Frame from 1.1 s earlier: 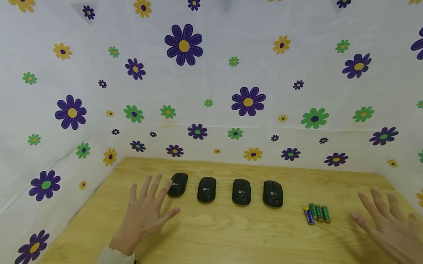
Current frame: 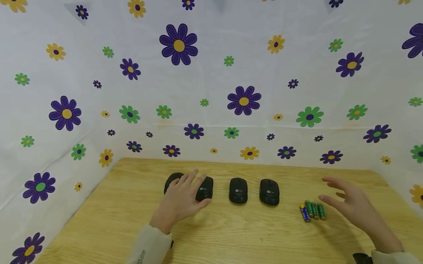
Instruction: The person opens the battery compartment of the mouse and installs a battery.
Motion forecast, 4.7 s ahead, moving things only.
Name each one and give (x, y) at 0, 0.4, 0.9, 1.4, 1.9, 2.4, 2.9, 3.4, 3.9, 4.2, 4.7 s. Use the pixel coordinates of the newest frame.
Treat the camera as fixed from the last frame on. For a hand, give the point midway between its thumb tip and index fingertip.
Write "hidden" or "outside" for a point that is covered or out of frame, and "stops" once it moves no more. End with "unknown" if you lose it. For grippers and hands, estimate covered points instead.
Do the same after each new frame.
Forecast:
left hand: (210, 185) (226, 183) (244, 184) (253, 187) (260, 189) (264, 191) (263, 191) (266, 191) (267, 192) (267, 191) (266, 182)
right hand: (318, 185) (307, 186) (298, 185) (290, 185) (279, 187) (275, 190) (274, 191) (272, 191) (273, 193) (272, 193) (272, 185)

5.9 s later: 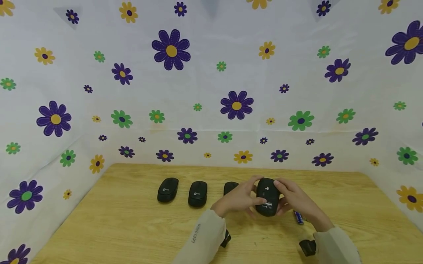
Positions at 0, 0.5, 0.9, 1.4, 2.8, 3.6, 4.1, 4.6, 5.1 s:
black wireless mouse: (267, 197) (264, 201) (262, 207) (258, 219) (252, 227) (253, 229) (252, 227) stops
black battery cover: (268, 183) (266, 185) (265, 190) (261, 200) (255, 208) (255, 207) (255, 204) (267, 187) (272, 189)
left hand: (266, 187) (261, 190) (258, 197) (254, 207) (248, 214) stops
right hand: (270, 182) (265, 186) (263, 192) (258, 202) (252, 210) (254, 208) (257, 203) (269, 186) (275, 187)

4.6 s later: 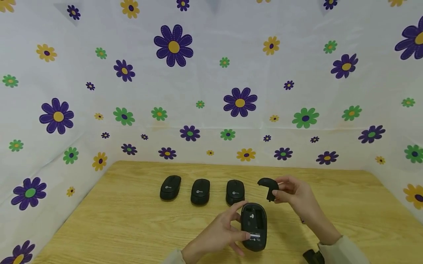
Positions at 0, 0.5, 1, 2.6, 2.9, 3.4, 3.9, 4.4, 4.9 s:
blue and yellow battery: (302, 215) (302, 215) (302, 215) (302, 215) (302, 215) (300, 215) (298, 213) (297, 212) (293, 207)
right hand: (273, 185) (279, 185) (280, 187) (293, 195) (296, 198) (295, 203) unknown

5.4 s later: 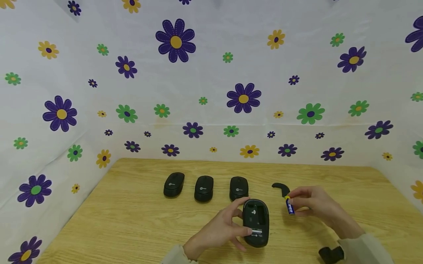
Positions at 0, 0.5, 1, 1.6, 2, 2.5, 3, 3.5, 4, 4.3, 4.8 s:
black wireless mouse: (256, 223) (256, 223) (256, 223) (256, 224) (255, 224) (254, 221) (254, 220) (255, 220) (256, 221) (256, 217) (256, 201)
blue and yellow battery: (290, 205) (282, 206) (276, 208) (270, 207) (264, 207) (260, 212) (260, 213) (261, 214) (262, 216) (261, 212) (260, 195)
left hand: (252, 211) (251, 211) (252, 211) (252, 212) (251, 212) (250, 210) (250, 209) (251, 209) (252, 210) (252, 206) (249, 193)
right hand: (287, 197) (279, 198) (272, 198) (267, 196) (263, 195) (258, 202) (258, 199) (257, 201) (257, 203) (258, 199) (263, 194)

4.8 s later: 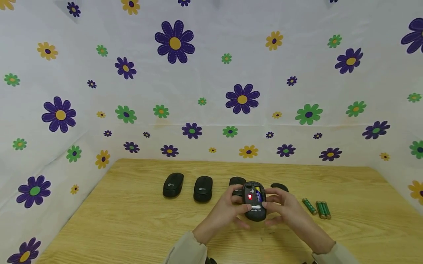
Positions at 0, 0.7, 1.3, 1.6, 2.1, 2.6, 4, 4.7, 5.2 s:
black wireless mouse: (254, 201) (263, 190) (265, 188) (265, 188) (270, 188) stops
blue and yellow battery: (259, 195) (265, 185) (268, 185) stops
left hand: (248, 193) (256, 190) (261, 191) (262, 192) (252, 185) (235, 180) (228, 180) (229, 183) (230, 184)
right hand: (262, 194) (270, 186) (273, 187) (272, 187) (279, 185) (273, 179) (241, 185) (238, 185) (240, 181)

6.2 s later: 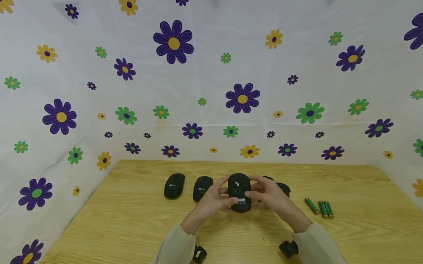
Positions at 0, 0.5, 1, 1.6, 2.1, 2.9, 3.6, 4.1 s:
black wireless mouse: (239, 193) (241, 206) (244, 215) (243, 217) (245, 217) (246, 218) (238, 211) (234, 207)
black battery cover: (241, 178) (244, 189) (247, 197) (247, 199) (247, 199) (248, 194) (245, 175) (236, 183)
left hand: (236, 185) (237, 197) (241, 204) (242, 206) (242, 207) (241, 208) (235, 202) (231, 198)
right hand: (245, 184) (245, 193) (247, 200) (247, 202) (248, 203) (249, 200) (246, 181) (241, 184)

